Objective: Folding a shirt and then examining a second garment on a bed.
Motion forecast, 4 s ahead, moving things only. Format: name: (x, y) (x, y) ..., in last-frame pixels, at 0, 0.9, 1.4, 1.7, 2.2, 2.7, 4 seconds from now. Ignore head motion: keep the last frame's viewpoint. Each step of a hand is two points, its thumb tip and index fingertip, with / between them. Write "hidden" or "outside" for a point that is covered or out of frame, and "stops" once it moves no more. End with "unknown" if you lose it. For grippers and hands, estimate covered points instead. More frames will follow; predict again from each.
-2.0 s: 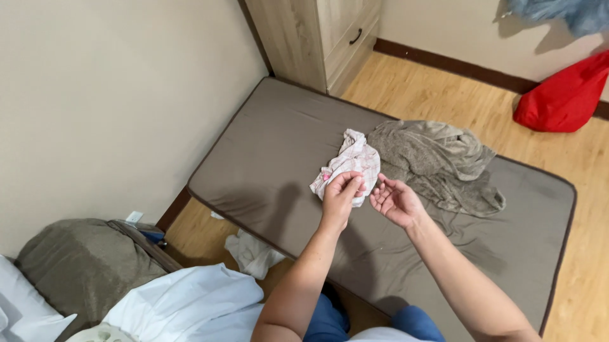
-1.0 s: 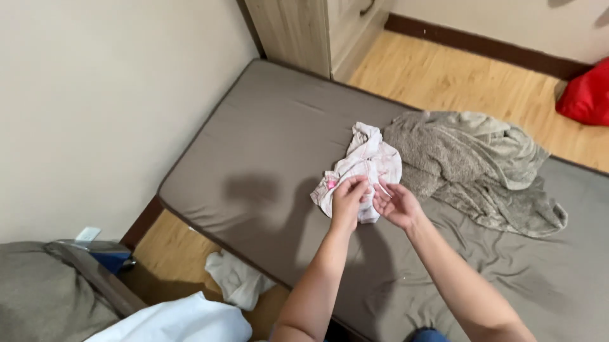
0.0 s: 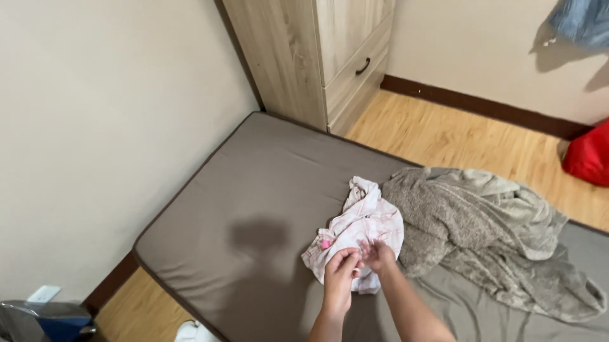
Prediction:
white and pink plaid garment: (358, 233) (349, 259) (528, 323) outside hidden hidden hidden
left hand: (357, 254)/(358, 251) (359, 262)/(345, 235) (468, 290)/(459, 259) outside unknown
right hand: (373, 240)/(372, 240) (382, 239)/(349, 227) outside/(551, 241) outside unknown

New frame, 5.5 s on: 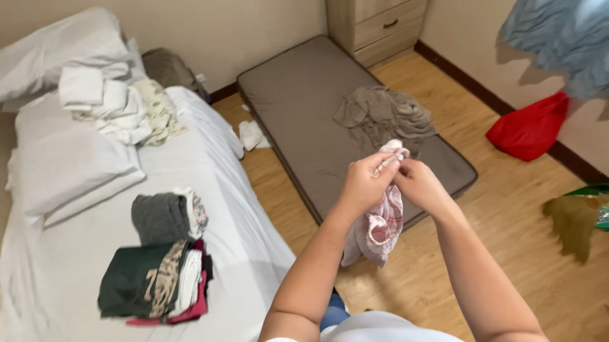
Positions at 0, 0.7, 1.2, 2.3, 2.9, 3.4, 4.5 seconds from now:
white and pink plaid garment: (381, 211) (353, 212) (297, 243) (357, 265) (329, 303) (293, 305) (286, 286)
left hand: (399, 162)/(399, 156) (320, 168)/(321, 150) (287, 176)/(291, 166) (338, 240)/(341, 241) (335, 242)/(340, 243) (309, 232)/(317, 235) (277, 225)/(276, 225)
right hand: (387, 170)/(388, 171) (342, 185)/(340, 170) (318, 205)/(318, 199) (414, 218)/(418, 213) (358, 267)/(361, 261) (311, 257)/(328, 248) (315, 227)/(321, 233)

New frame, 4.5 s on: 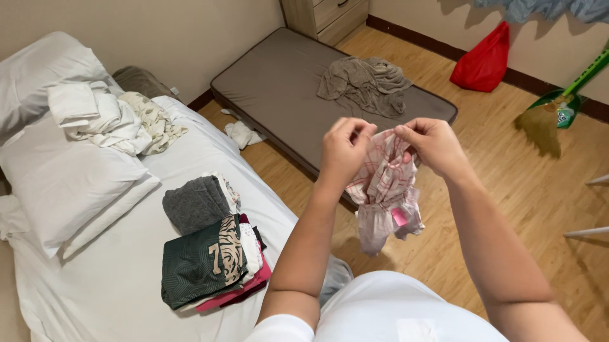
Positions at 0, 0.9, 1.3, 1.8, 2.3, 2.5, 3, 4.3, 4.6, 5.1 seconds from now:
white and pink plaid garment: (386, 185) (381, 181) (386, 191) (406, 189) (383, 193) (384, 194) (404, 190) (383, 187) (379, 188) (396, 181)
left hand: (373, 125)/(370, 128) (363, 121)/(367, 125) (380, 134)/(378, 140) (382, 139)/(388, 141) (374, 130)/(379, 131) (383, 135)/(382, 133) (397, 165)/(399, 165) (383, 130)/(381, 143) (382, 131)/(379, 141) (396, 147)/(397, 144)
right hand: (395, 129)/(398, 137) (391, 155)/(398, 150) (405, 125)/(401, 133) (423, 116)/(426, 112) (396, 156)/(398, 160) (404, 132)/(405, 141) (425, 111)/(419, 122) (408, 139)/(419, 145) (398, 164)/(406, 167) (417, 125)/(418, 138)

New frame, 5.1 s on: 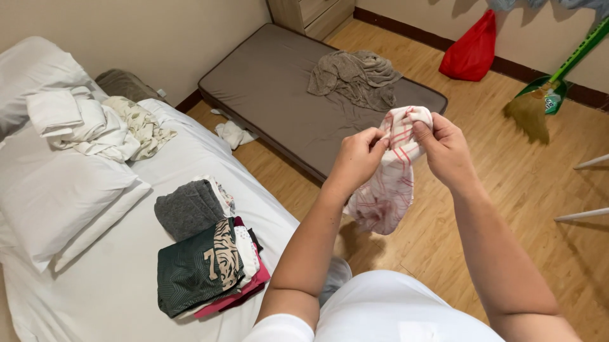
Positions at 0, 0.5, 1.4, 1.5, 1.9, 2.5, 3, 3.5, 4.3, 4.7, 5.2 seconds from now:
white and pink plaid garment: (390, 176) (393, 177) (402, 201) (402, 199) (399, 189) (397, 178) (405, 176) (384, 189) (374, 201) (376, 206) (395, 197)
left hand: (389, 142)/(390, 138) (382, 123)/(385, 120) (411, 158)/(406, 159) (403, 145)/(402, 152) (388, 130)/(393, 139) (379, 124)/(377, 122) (388, 137)/(395, 137) (382, 127)/(389, 128) (385, 149)/(384, 144) (394, 165)/(391, 148) (406, 147)/(413, 150)
right hand: (409, 119)/(410, 132) (400, 143)/(406, 136) (399, 131)/(403, 130) (407, 135)/(411, 127) (412, 136)/(424, 127) (426, 125)/(421, 129) (445, 117)/(442, 118) (392, 156)/(397, 143) (391, 138)/(396, 137) (382, 151)/(388, 135) (427, 148)/(430, 132)

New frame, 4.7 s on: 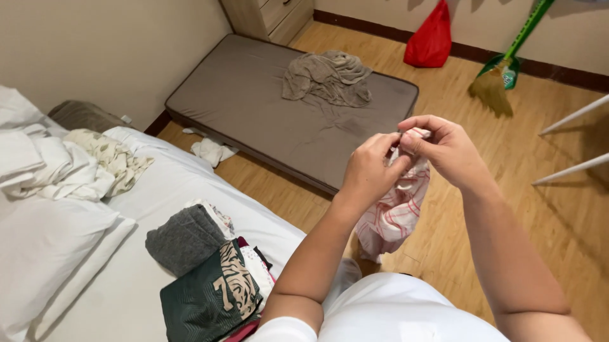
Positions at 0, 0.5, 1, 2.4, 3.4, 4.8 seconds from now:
white and pink plaid garment: (398, 201) (413, 189) (469, 193) (499, 203) (459, 185) (502, 209)
left hand: (410, 157)/(403, 141) (417, 138)/(424, 140) (469, 127)/(482, 124) (547, 134)/(545, 136) (427, 131)/(432, 129) (500, 132)/(513, 125)
right hand: (396, 145)/(399, 128) (436, 136)/(437, 119) (488, 147)/(486, 137) (489, 175)/(493, 153) (550, 128)/(555, 128) (445, 190)/(448, 174)

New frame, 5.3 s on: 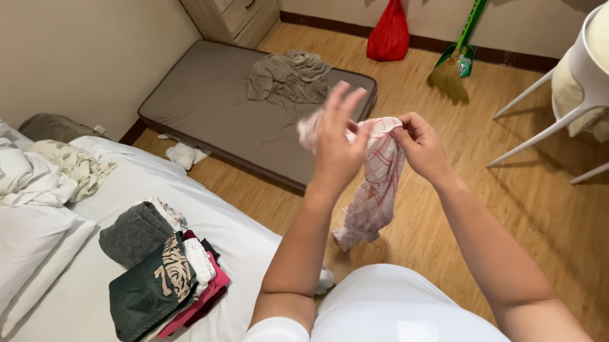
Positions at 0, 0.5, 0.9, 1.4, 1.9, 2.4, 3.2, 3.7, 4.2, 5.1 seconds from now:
white and pink plaid garment: (375, 179) (375, 179) (375, 169) (381, 187) (381, 184) (385, 186) (391, 195) (389, 180) (375, 176) (392, 184)
left hand: (372, 128)/(365, 89) (364, 114)/(371, 111) (335, 118)/(332, 98) (371, 129)/(375, 126) (353, 136)/(363, 112) (381, 131)/(389, 129) (405, 155)/(409, 122) (367, 121)/(369, 122) (345, 113)/(347, 114) (373, 131)/(377, 124)
right hand: (392, 129)/(393, 128) (382, 177)/(381, 165) (402, 137)/(399, 136) (382, 170)/(382, 156) (413, 144)/(410, 140) (400, 170)/(408, 148) (402, 144)/(401, 132) (417, 140)/(424, 133) (406, 161)/(404, 146) (420, 154)/(412, 135)

